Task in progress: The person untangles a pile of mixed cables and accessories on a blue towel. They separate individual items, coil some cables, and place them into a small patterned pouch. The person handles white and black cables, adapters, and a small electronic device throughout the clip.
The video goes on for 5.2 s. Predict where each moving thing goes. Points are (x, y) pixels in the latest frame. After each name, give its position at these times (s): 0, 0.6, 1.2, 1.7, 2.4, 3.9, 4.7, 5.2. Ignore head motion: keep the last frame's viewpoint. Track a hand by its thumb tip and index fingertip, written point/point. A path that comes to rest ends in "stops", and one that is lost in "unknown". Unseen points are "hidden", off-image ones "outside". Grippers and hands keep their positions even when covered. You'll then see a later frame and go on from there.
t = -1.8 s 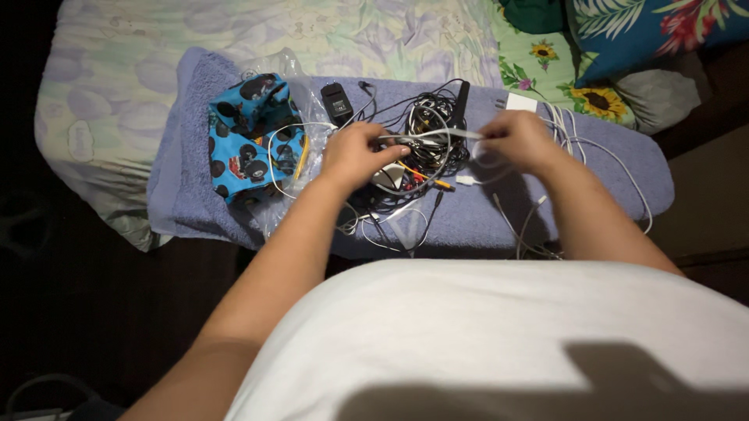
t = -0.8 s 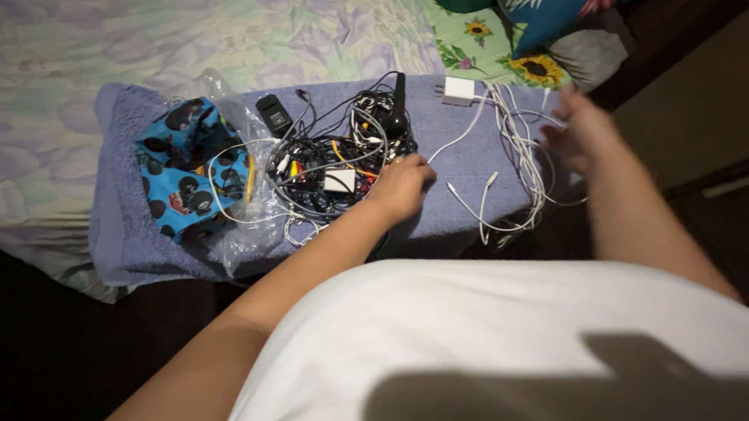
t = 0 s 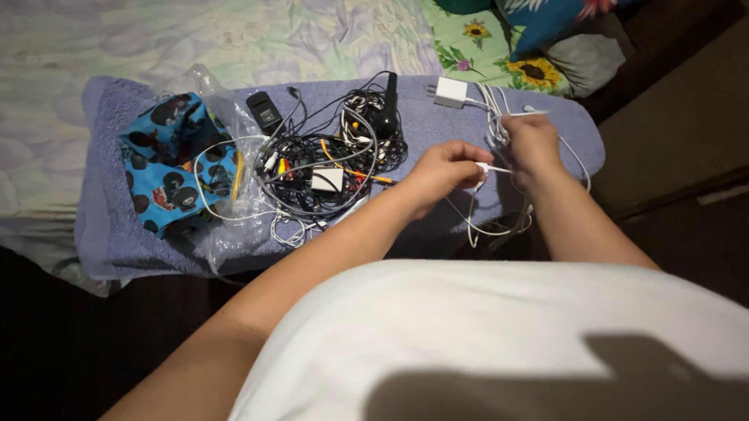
blue patterned pouch with yellow zipper: (178, 164) (178, 164) (178, 164) (178, 164) (156, 160) (150, 154) stops
small black microphone with cord: (389, 108) (389, 108) (389, 108) (389, 108) (389, 108) (430, 77) (381, 133) (418, 160)
white USB cable: (503, 170) (517, 157) (472, 88) (477, 107) (485, 140) stops
white wall charger with cable: (451, 92) (451, 92) (439, 84) (434, 81) (412, 86) stops
gray USB cable: (370, 158) (370, 158) (370, 158) (328, 125) (320, 147) (243, 142) stops
white earphones: (214, 187) (214, 187) (214, 187) (214, 187) (255, 213) (379, 180) (320, 195) (320, 195)
left hand: (479, 169)/(486, 160) (468, 198)/(474, 191) (410, 142)/(413, 132) (310, 123)/(306, 113) (224, 149)/(204, 133) (353, 171)/(339, 154) (348, 77)/(346, 71) (313, 121)/(302, 122)
right hand: (506, 116)/(512, 122) (561, 71)/(559, 79) (459, 119)/(471, 91) (439, 101)/(441, 75) (371, 133)/(364, 126) (427, 93)/(434, 85) (400, 109)/(418, 56) (454, 68)/(450, 66)

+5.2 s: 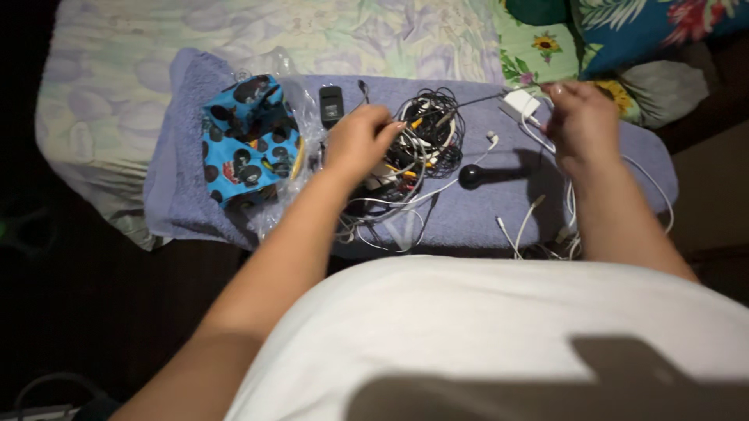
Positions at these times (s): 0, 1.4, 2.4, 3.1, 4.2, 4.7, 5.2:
short orange cable: (404, 172) hidden (431, 111) (409, 111) (433, 106) (429, 101) (418, 108)
black RCA cable with colored plugs: hidden hidden hidden (437, 110) (451, 89) (458, 110) (436, 112)
left hand: (399, 125)/(386, 125) (417, 139)/(413, 118) (431, 122)/(426, 120) (429, 115)/(415, 111) (442, 123)/(428, 94) (440, 122)/(441, 128) (419, 97)/(418, 107)
right hand: (546, 88)/(541, 86) (431, 149)/(424, 129) (469, 110)/(467, 108) (443, 124)/(444, 122) (463, 99)/(458, 100) (468, 120)/(462, 118) (430, 135)/(438, 117)

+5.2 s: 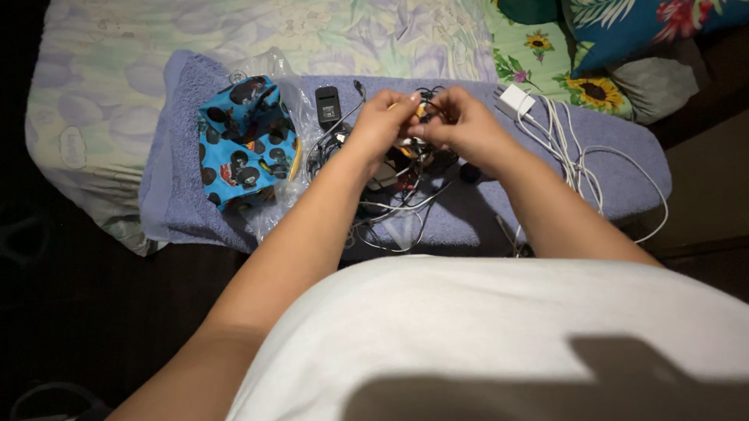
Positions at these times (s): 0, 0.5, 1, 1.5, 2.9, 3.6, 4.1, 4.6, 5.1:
small black microphone with cord: (472, 173) (472, 173) (472, 173) (435, 198) (440, 207) (532, 202) (513, 204) (534, 169) (623, 154)
short orange cable: (412, 106) (349, 137) (342, 135) stops
black RCA cable with colored plugs: (431, 111) (489, 92) (444, 88) (368, 139) (341, 127) stops
left hand: (414, 96)/(413, 106) (358, 101)/(361, 113) (454, 133)/(435, 95) (374, 102)/(373, 116) (459, 116)/(438, 70) (322, 98)/(332, 96) (446, 106)/(461, 110) (444, 69)/(452, 86) (431, 109)/(441, 131)
right hand: (426, 134)/(433, 115) (496, 80)/(492, 72) (464, 84)/(453, 86) (536, 73)/(529, 76) (498, 73)/(494, 76) (546, 127)/(557, 136) (446, 165)/(447, 159) (500, 122)/(497, 121) (603, 86)/(604, 85)

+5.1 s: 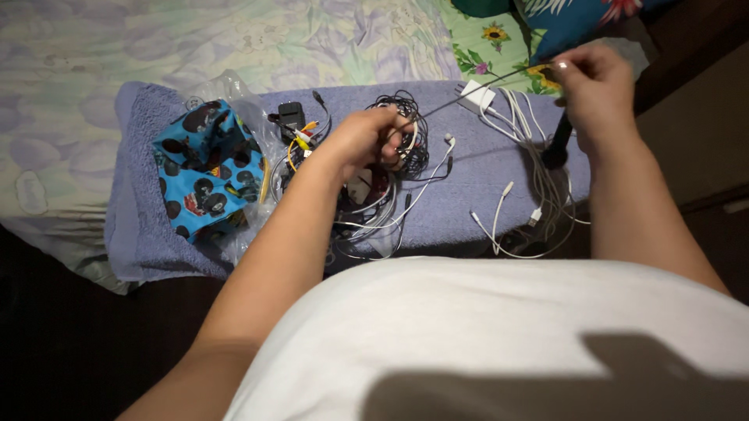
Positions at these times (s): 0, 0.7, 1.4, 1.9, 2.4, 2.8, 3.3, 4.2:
small black microphone with cord: (561, 138) (464, 140) (372, 141) (383, 154) (366, 171) (385, 194) (377, 158) (362, 187)
left hand: (388, 107)/(401, 128) (432, 114)/(431, 93) (346, 80)/(366, 78) (364, 90)/(366, 77) (391, 88)/(415, 92) (398, 117)/(406, 115) (354, 76)/(364, 88) (377, 100)/(370, 126)
right hand: (551, 67)/(552, 65) (424, 117)/(451, 106) (438, 150)/(428, 137) (428, 154)/(424, 144) (424, 103)/(420, 98) (413, 161)/(411, 152) (414, 148)/(403, 137) (433, 115)/(424, 114)

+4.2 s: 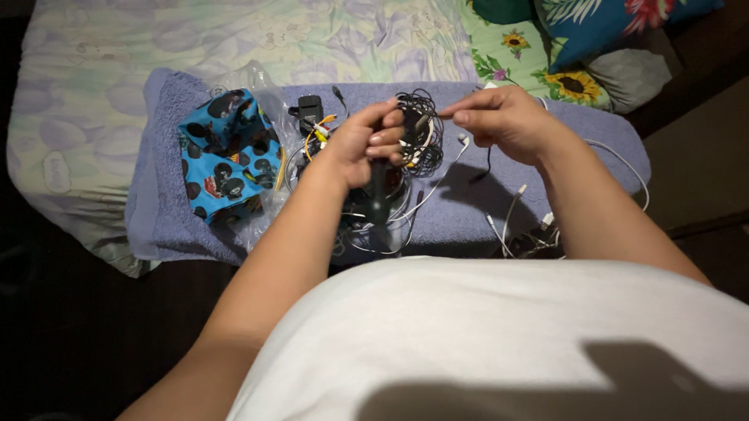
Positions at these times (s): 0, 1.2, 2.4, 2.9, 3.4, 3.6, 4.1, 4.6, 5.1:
blue patterned pouch with yellow zipper: (231, 154) (231, 154) (231, 154) (229, 162) (232, 159) (233, 160) (235, 108) (258, 157) (249, 164)
small black microphone with cord: (378, 185) (384, 177) (315, 188) (337, 173) (368, 166) (372, 166) (351, 161) (210, 132) (259, 143)
left hand: (398, 100)/(390, 126) (404, 107)/(396, 129) (330, 115)/(323, 118) (294, 158)/(276, 145) (264, 158)/(254, 160) (272, 163)/(259, 165) (206, 113)/(207, 107) (216, 149)/(220, 154) (195, 153)/(182, 146)
right hand: (453, 118)/(443, 117) (422, 107)/(405, 93) (342, 136)/(347, 137) (357, 130)/(345, 141) (382, 129)/(372, 138) (386, 131)/(375, 140) (368, 112)/(358, 127) (246, 112)/(244, 81) (276, 165)/(283, 119)

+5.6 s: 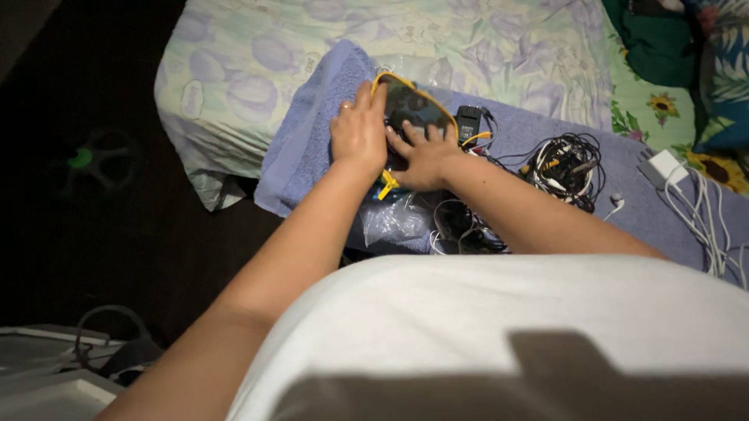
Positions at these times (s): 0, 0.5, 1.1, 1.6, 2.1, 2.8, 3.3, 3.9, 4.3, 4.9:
gray USB cable: hidden hidden (523, 200) (522, 198) (521, 160) (546, 152) (563, 121) (625, 144) (671, 169) (671, 169)
black power adapter with cord: (468, 122) (468, 122) (468, 122) (468, 122) (468, 122) (468, 122) (468, 122) (440, 107) (476, 107) (625, 89)
left hand: (380, 126)/(380, 89) (387, 135)/(383, 121) (498, 168)/(501, 157) (504, 193)/(502, 168) (535, 122)/(524, 117) (492, 137)/(485, 133) (513, 138)/(500, 131) (433, 135)/(417, 117) (451, 125)/(450, 104) (483, 130)/(491, 109)
right hand: (389, 177)/(387, 129) (390, 176)/(388, 141) (529, 176)/(540, 161) (538, 188)/(553, 170) (528, 148)/(526, 141) (658, 147)/(677, 132) (592, 126)/(588, 119) (616, 165)/(659, 125) (513, 155)/(517, 136) (607, 84)/(585, 97)

